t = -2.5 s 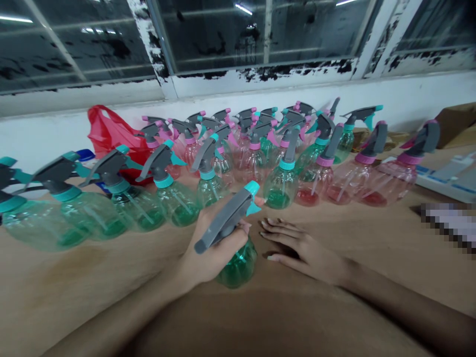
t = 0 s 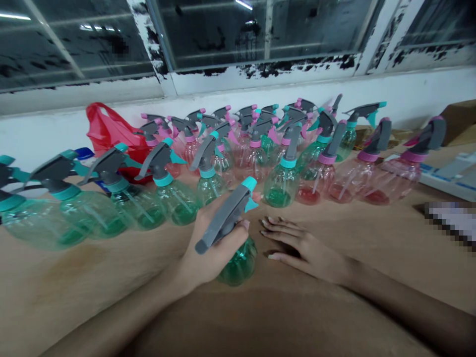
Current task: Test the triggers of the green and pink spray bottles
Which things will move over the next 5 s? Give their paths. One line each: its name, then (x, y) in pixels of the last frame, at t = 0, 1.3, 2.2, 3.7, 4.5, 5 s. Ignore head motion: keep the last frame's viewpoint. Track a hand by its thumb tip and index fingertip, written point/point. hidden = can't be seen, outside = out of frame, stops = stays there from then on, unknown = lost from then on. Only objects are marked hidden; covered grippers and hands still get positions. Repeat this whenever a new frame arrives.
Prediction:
green spray bottle: (236, 252) (235, 253) (237, 253) (236, 253) (235, 256) (226, 267)
left hand: (242, 220)/(246, 220) (244, 225)/(249, 225) (248, 218)/(258, 203) (243, 225)/(249, 223) (247, 221)/(261, 211) (247, 219)/(256, 216)

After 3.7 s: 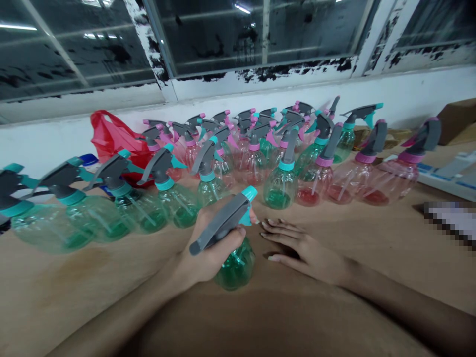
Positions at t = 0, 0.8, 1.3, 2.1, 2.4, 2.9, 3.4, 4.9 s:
green spray bottle: (234, 255) (234, 256) (232, 260) (250, 212) (249, 191) (246, 182) stops
green spray bottle: (283, 178) (283, 178) (283, 178) (283, 178) (283, 178) (283, 178) (283, 178) (269, 262)
left hand: (242, 227)/(247, 226) (245, 223)/(259, 213) (246, 222)/(254, 219) (236, 231)/(233, 227) (248, 243)/(248, 247) (246, 240)/(252, 237) (269, 261)/(271, 232) (281, 245)/(263, 191)
right hand: (274, 262)/(260, 235) (274, 261)/(260, 233) (259, 286)/(255, 232) (245, 229)/(256, 206) (241, 208)/(253, 181) (243, 196)/(253, 169) (294, 182)/(298, 171) (246, 278)/(264, 229)

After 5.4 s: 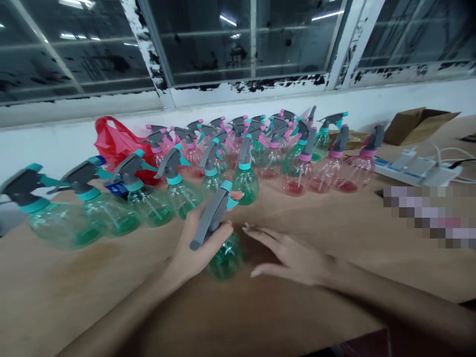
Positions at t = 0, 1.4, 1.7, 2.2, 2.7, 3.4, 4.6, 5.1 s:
green spray bottle: (224, 248) (232, 236) (233, 236) (233, 237) (232, 236) hidden (234, 235) (235, 235)
left hand: (228, 221)/(239, 193) (241, 217)/(255, 205) (242, 217)/(256, 201) stops
right hand: (255, 278)/(243, 228) (266, 254)/(254, 218) (267, 251)/(255, 219) (268, 248)/(256, 218) (267, 248)/(256, 219) (268, 246)/(256, 217) stops

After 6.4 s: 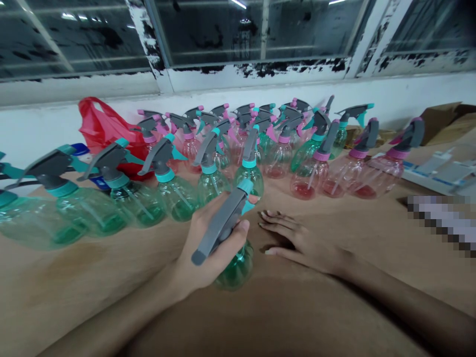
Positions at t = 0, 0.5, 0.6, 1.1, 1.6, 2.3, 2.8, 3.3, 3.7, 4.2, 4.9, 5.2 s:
green spray bottle: (233, 258) (233, 257) (233, 258) (233, 258) (232, 258) (232, 259) (233, 259) (233, 258) (233, 258) (232, 259) (238, 251) (265, 236)
left hand: (245, 220)/(250, 225) (244, 221)/(251, 228) (244, 221)/(252, 228) (244, 222)/(253, 229) (244, 221)/(253, 217) (245, 218)/(253, 207) (245, 220)/(254, 203) (245, 220)/(254, 208) (244, 220)/(253, 208) (247, 219)/(252, 214) (250, 213)/(257, 194) (276, 202)/(278, 186)

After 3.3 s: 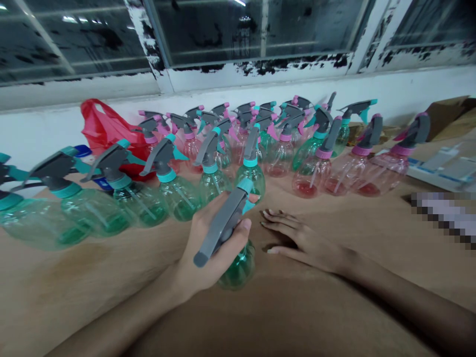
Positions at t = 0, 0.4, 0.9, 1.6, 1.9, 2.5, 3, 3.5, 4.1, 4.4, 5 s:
green spray bottle: (235, 258) (235, 258) (234, 259) (240, 251) (267, 236) (301, 199) (285, 178) (281, 167) (283, 163) stops
pink spray bottle: (316, 167) (316, 167) (316, 167) (316, 167) (316, 167) (316, 167) (316, 167) (316, 167) (316, 167) (313, 164) (322, 191)
left hand: (247, 219)/(256, 207) (246, 219)/(255, 207) (249, 218)/(254, 213) (252, 212)/(258, 193) (278, 201)/(280, 185) (318, 171)/(314, 156) (272, 215)/(271, 196) (273, 241)/(282, 231) (275, 233)/(279, 225) (280, 232)/(285, 225) (303, 208)/(297, 197)

